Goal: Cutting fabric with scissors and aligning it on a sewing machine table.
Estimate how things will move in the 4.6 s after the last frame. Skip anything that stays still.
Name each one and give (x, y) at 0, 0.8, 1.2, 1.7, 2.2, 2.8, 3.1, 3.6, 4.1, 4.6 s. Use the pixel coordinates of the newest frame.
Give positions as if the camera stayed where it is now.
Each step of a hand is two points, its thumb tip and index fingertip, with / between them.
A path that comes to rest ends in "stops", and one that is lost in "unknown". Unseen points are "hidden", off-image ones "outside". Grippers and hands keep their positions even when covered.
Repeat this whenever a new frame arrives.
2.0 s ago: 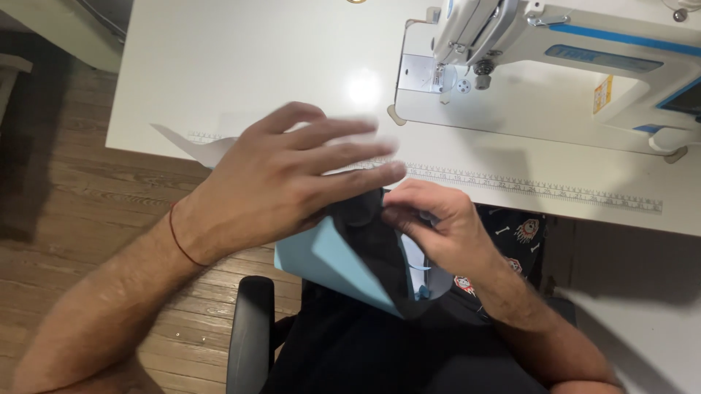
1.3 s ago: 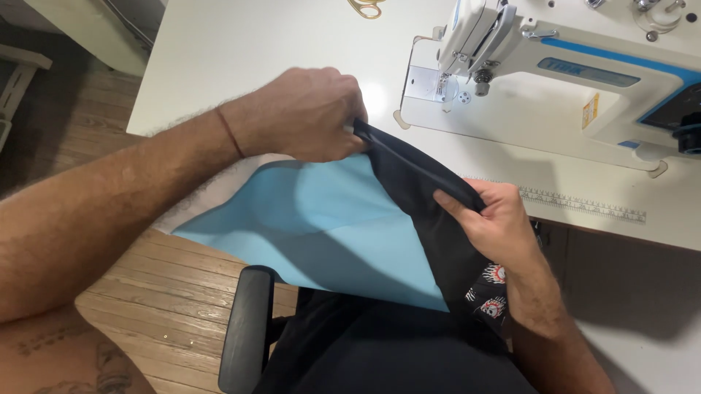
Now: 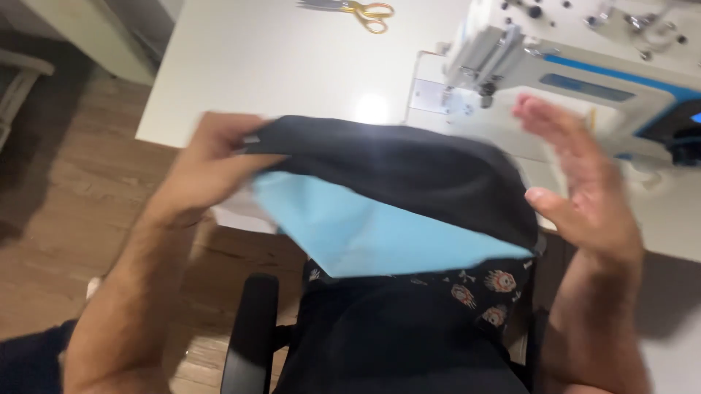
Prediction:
light blue, white and black fabric piece: (378, 208) (409, 261) (399, 260) (420, 245) (396, 245) (341, 205) (363, 213) (353, 201) (355, 191) (373, 204)
left hand: (288, 148)/(300, 131) (378, 272)/(374, 276) (367, 250)/(360, 280) (372, 256)/(373, 263) (361, 197)/(389, 179) (405, 124)/(418, 114) (434, 150)/(446, 131) (434, 184)/(440, 158) (440, 187)/(441, 163) (439, 186)/(443, 144)
right hand: (532, 188)/(531, 107) (450, 279)/(455, 288) (456, 271)/(472, 295) (437, 269)/(484, 265) (445, 232)/(463, 230) (408, 176)/(422, 185) (443, 198)/(453, 209) (445, 193)/(457, 201) (448, 170)/(437, 157) (448, 162)/(446, 139)

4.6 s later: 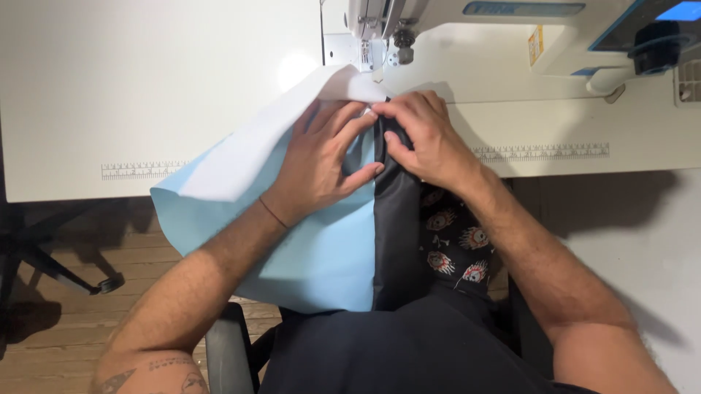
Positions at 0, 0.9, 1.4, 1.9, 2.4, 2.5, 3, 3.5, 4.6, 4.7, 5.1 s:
light blue, white and black fabric piece: (312, 208) (313, 193) (307, 178) (295, 154) (290, 141) (290, 142) (289, 142) (286, 142) (286, 149) (287, 149) (285, 141)
left hand: (380, 169)/(372, 119) (378, 145)/(369, 102) (377, 132)/(366, 85) (373, 110)/(341, 32) (373, 95)/(332, 12) (374, 96)/(331, 12) (380, 101)/(328, 15) (380, 106)/(333, 14) (372, 120)/(363, 67) (371, 122)/(364, 69) (369, 89)/(360, 81)
right hand: (386, 135)/(376, 109) (378, 101)/(371, 73) (386, 74)/(372, 59) (383, 53)/(387, 44) (378, 35)/(379, 23) (389, 49)/(394, 40) (394, 89)/(370, 71) (397, 94)/(374, 70) (396, 108)/(373, 86) (394, 112)/(373, 85) (379, 95)/(373, 88)

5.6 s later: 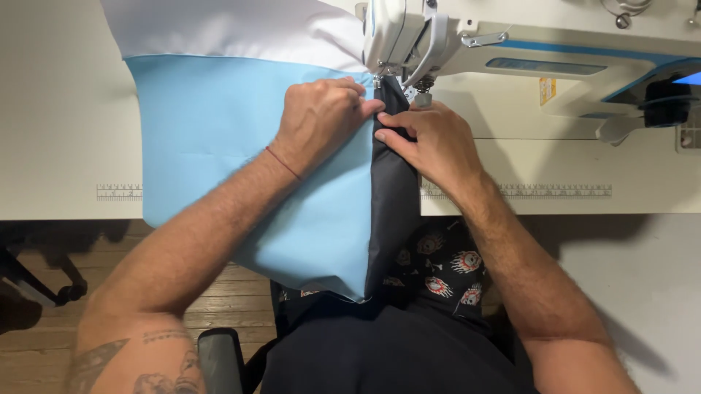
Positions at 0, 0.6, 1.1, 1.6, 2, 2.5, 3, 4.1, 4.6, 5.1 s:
left hand: (373, 100)/(358, 104) (376, 106)/(360, 76) (383, 121)/(358, 70) (381, 117)/(364, 78) (382, 128)/(363, 71) (383, 132)/(361, 71) (382, 132)/(360, 69) stops
right hand: (384, 133)/(384, 121) (383, 132)/(387, 116) (397, 118)/(398, 109) (387, 135)/(399, 116) (400, 139)/(403, 116) (457, 137)/(488, 105) (560, 142)/(606, 122) (479, 155)/(490, 138) (378, 149)/(389, 107) (380, 147)/(391, 101)

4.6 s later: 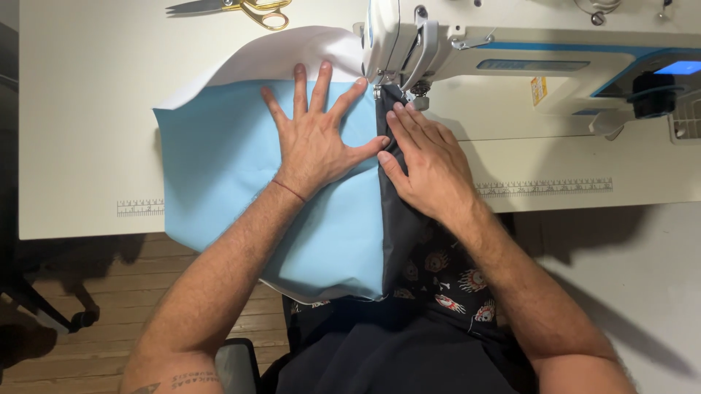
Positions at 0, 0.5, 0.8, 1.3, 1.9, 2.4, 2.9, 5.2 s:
light blue, white and black fabric piece: (298, 177) (296, 169) (295, 163) (295, 158) (296, 144) (297, 136) (299, 130) (307, 139)
left hand: (384, 140)/(365, 81) (387, 137)/(363, 76) (386, 133)/(362, 73) (386, 129)/(361, 69) (385, 115)/(361, 56) (386, 112)/(360, 46) (386, 111)/(361, 39) unknown
right hand: (384, 154)/(392, 114) (385, 152)/(393, 109) (385, 148)/(395, 105) (385, 144)/(397, 99) (385, 132)/(397, 86) (383, 124)/(397, 83) (383, 120)/(404, 91) (434, 126)/(439, 127)

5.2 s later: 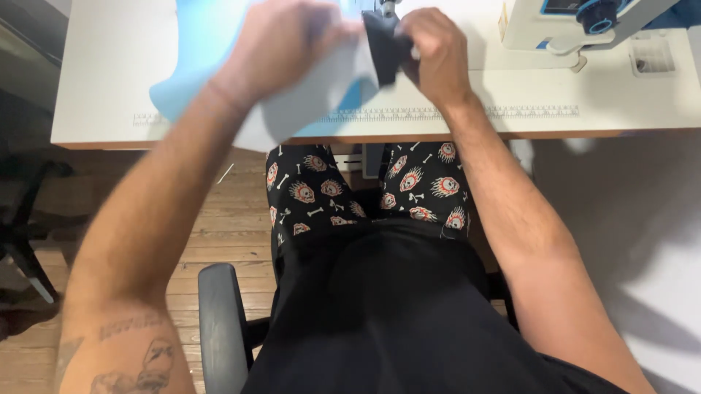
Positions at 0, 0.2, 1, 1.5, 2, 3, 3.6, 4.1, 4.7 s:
light blue, white and black fabric piece: (290, 49) (294, 59) (290, 65) (290, 70) (288, 56) (287, 46) (281, 57) stops
right hand: (400, 43)/(402, 38) (374, 97)/(379, 79) (384, 109)/(377, 111) (401, 122)/(370, 124) (404, 124)/(373, 123) (413, 131)/(376, 109) (353, 77)/(369, 34) (371, 94)/(384, 31) (378, 97)/(392, 35)

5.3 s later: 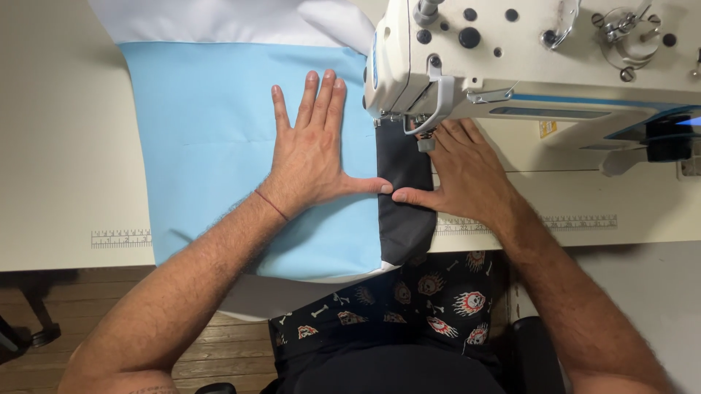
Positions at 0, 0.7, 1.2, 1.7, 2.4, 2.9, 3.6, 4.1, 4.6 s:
light blue, white and black fabric piece: (279, 151) (280, 139) (280, 128) (280, 121) (284, 128) (262, 175) (261, 173) (279, 163) (283, 157)
left hand: (392, 190)/(338, 81) (391, 176)/(338, 67) (391, 163)/(337, 53) (391, 150)/(339, 40) (381, 266)/(371, 219) (370, 210)/(361, 216) (380, 183)/(344, 187) (373, 241)/(370, 225) (357, 256)/(367, 251)
right hand: (394, 202)/(414, 134) (396, 187)/(424, 137) (399, 174)/(461, 165) (400, 162)/(455, 155) (432, 165)/(434, 154) (411, 183)/(431, 144) (419, 180)/(412, 179) (401, 217)/(387, 215) (417, 225)/(400, 224)

